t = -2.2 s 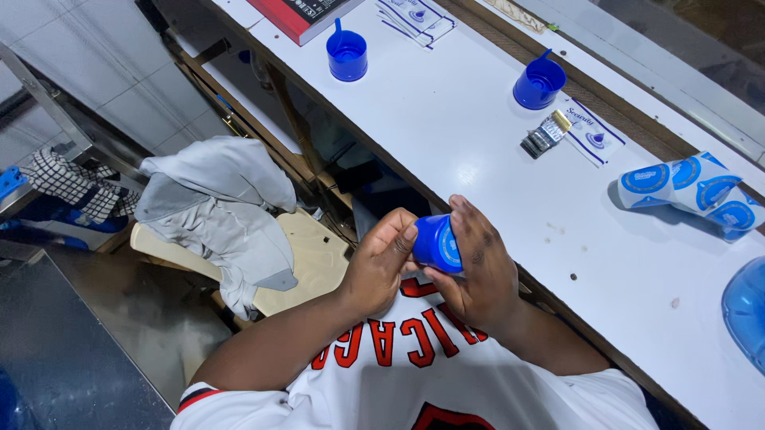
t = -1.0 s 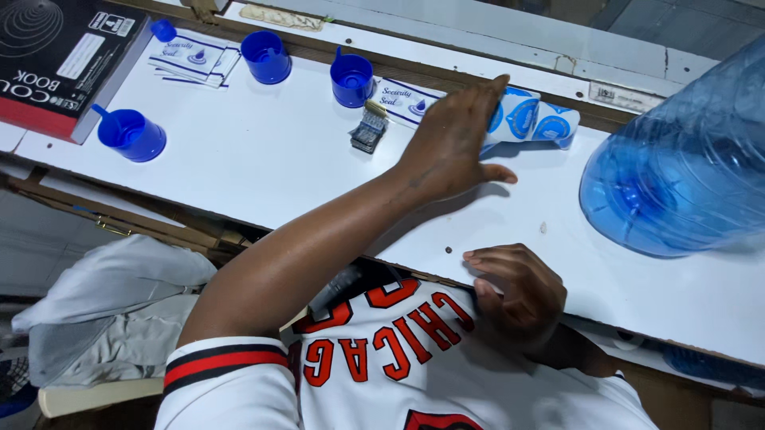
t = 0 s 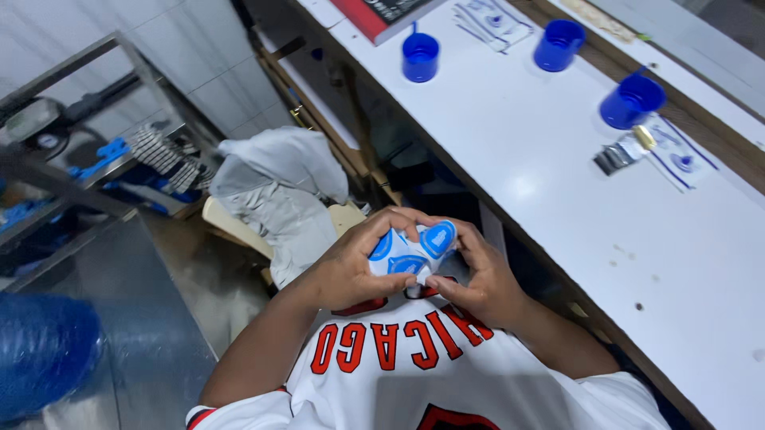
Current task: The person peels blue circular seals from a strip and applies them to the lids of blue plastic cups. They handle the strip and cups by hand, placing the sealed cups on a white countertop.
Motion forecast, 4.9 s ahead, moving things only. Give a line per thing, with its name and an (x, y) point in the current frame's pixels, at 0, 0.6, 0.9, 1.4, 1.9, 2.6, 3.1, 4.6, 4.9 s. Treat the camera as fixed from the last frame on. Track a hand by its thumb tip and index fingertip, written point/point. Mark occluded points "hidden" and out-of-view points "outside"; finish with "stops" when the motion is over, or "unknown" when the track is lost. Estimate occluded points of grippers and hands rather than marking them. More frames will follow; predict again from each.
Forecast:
white strip of blue circular seals: (412, 248) (290, 250) (276, 215) (336, 208) (324, 299) (299, 318) (262, 282) (331, 289) (336, 305)
left hand: (417, 281)/(417, 240) (255, 248)/(195, 219) (322, 283)/(285, 245) (301, 256)/(299, 242) (321, 280)/(323, 264) (212, 250)/(199, 240) (115, 222)/(87, 219) (333, 288)/(331, 233) (314, 253)/(293, 234)
right hand: (428, 280)/(434, 223) (299, 239)/(294, 219) (309, 191)/(305, 186) (388, 176)/(382, 169) (342, 330)/(323, 260) (410, 338)/(404, 334) (416, 314)/(416, 314) (326, 280)/(350, 247) (346, 260)/(344, 251)

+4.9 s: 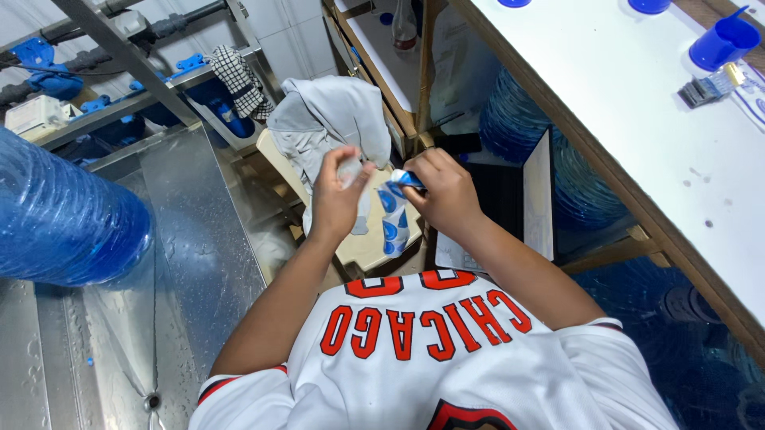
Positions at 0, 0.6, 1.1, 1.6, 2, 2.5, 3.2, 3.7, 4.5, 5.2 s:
white strip of blue circular seals: (396, 205) (398, 186) (374, 179) (343, 195) (386, 201) (385, 172) (386, 135) (353, 162) (309, 157) (231, 165)
left hand: (376, 164)/(354, 151) (385, 189)/(394, 183) (352, 177)/(306, 121) (285, 158)/(303, 118) (391, 204)/(381, 149) (378, 180)/(366, 191) (372, 186)/(378, 170) (335, 184)/(323, 156) (255, 163)/(197, 132) (241, 178)/(219, 147)
right hand: (402, 179)/(404, 168) (398, 181)/(417, 142) (419, 228)/(402, 183) (440, 251)/(430, 218) (393, 208)/(386, 179) (396, 177)/(402, 166) (389, 165)/(411, 130) (394, 152)/(377, 142) (382, 152)/(372, 144) (414, 136)/(407, 130)

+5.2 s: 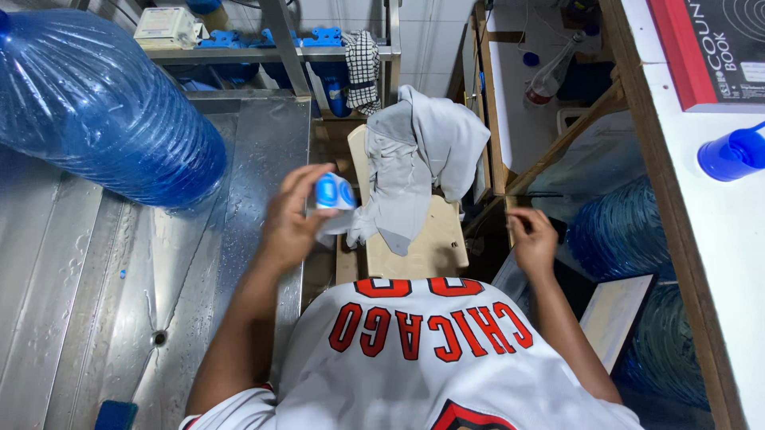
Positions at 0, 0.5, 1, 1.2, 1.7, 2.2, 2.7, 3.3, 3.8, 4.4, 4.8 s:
white strip of blue circular seals: (335, 195) (413, 231) (415, 247) (411, 232) (398, 201) (413, 186) (410, 199) (400, 219) (416, 243) (418, 241) (425, 237)
left hand: (338, 215)/(331, 170) (405, 251)/(405, 203) (408, 250)/(413, 215) (401, 253)/(402, 204) (399, 213)/(396, 176) (377, 192)/(396, 203) (403, 227)/(394, 191) (414, 247)/(409, 189) (417, 271)/(427, 217) (414, 261)/(413, 220) (417, 261)/(424, 215)
right hand: (513, 218)/(510, 211) (411, 223)/(405, 208) (398, 233)/(395, 225) (413, 234)/(401, 207) (386, 209)/(400, 169) (393, 208)/(404, 191) (410, 200)/(436, 171) (409, 233)/(406, 193) (406, 238)/(411, 237) (400, 240)/(412, 237) (406, 235)/(407, 227)

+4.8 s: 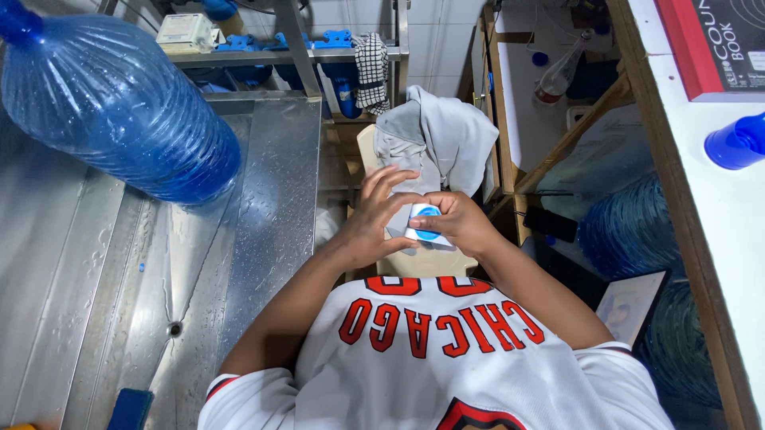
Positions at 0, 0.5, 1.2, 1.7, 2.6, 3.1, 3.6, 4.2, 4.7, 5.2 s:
white strip of blue circular seals: (428, 223) (425, 227) (424, 228) (422, 228) (410, 224) (365, 208) (368, 214) (410, 225) (431, 200) (446, 181)
left hand: (419, 247)/(426, 201) (425, 249)/(426, 203) (423, 252)/(428, 206) (422, 254)/(424, 205) (340, 193)/(360, 152) (253, 152)/(283, 127) (260, 164)/(304, 135) (400, 212)/(435, 203) (400, 205)/(402, 213) (422, 222)/(424, 200)
right hand: (409, 222)/(411, 215) (408, 228)/(409, 214) (407, 226)/(418, 221) (407, 223)/(414, 219) (446, 275)/(447, 265) (474, 304)/(453, 290) (440, 267)/(439, 266) (434, 218)/(427, 203) (425, 210)/(430, 193) (416, 234)/(427, 218)

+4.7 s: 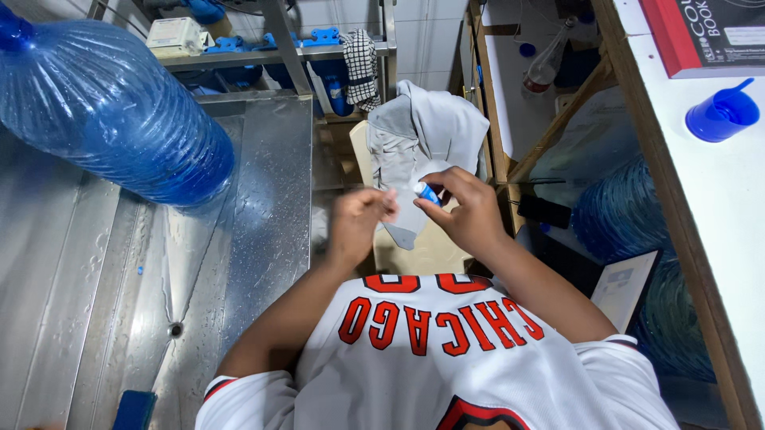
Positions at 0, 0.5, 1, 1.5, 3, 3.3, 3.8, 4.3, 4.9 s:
white strip of blue circular seals: (424, 189) (438, 170) (428, 207) (384, 205) (425, 189) (434, 193) (399, 207) (397, 253) (445, 210)
left hand: (394, 195)/(397, 203) (417, 211)/(418, 190) (411, 229)/(398, 184) (336, 170)/(360, 145) (416, 220)/(418, 205) (415, 214)/(408, 188) (365, 185)/(383, 159) (415, 225)/(419, 185) (423, 224)/(435, 225)
right hand: (419, 199)/(423, 182) (411, 222)/(421, 206) (457, 205)/(443, 189) (412, 272)/(403, 222) (423, 221)/(432, 199) (440, 196)/(452, 171) (387, 258)/(407, 192) (413, 226)/(405, 220) (432, 238)/(439, 224)

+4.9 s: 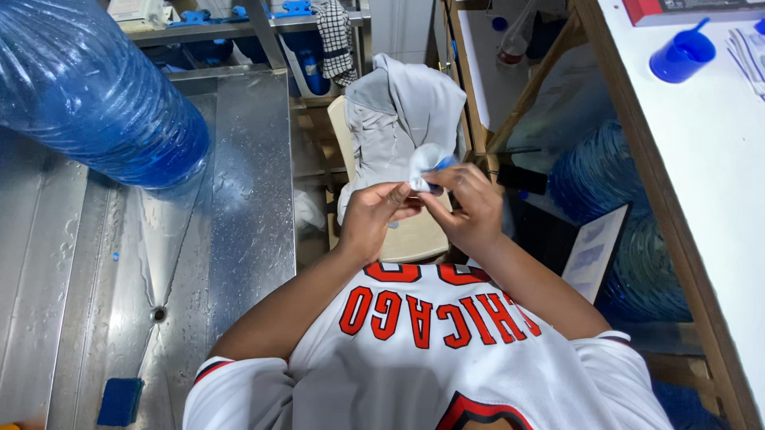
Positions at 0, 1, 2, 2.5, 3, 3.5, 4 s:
white strip of blue circular seals: (428, 166) (446, 236) (443, 236) (436, 261) (431, 222) (456, 209) (460, 233)
left hand: (407, 181)/(418, 185) (424, 210)/(434, 192) (439, 239)/(445, 200) (440, 273)/(454, 209) (443, 249)/(433, 184) (439, 236)/(451, 215) (456, 267)/(460, 240)
right hand: (416, 193)/(423, 177) (440, 260)/(447, 229) (460, 239)/(461, 225) (440, 266)/(431, 256) (447, 239)/(451, 233) (444, 235)/(446, 232) (470, 238)/(459, 205)

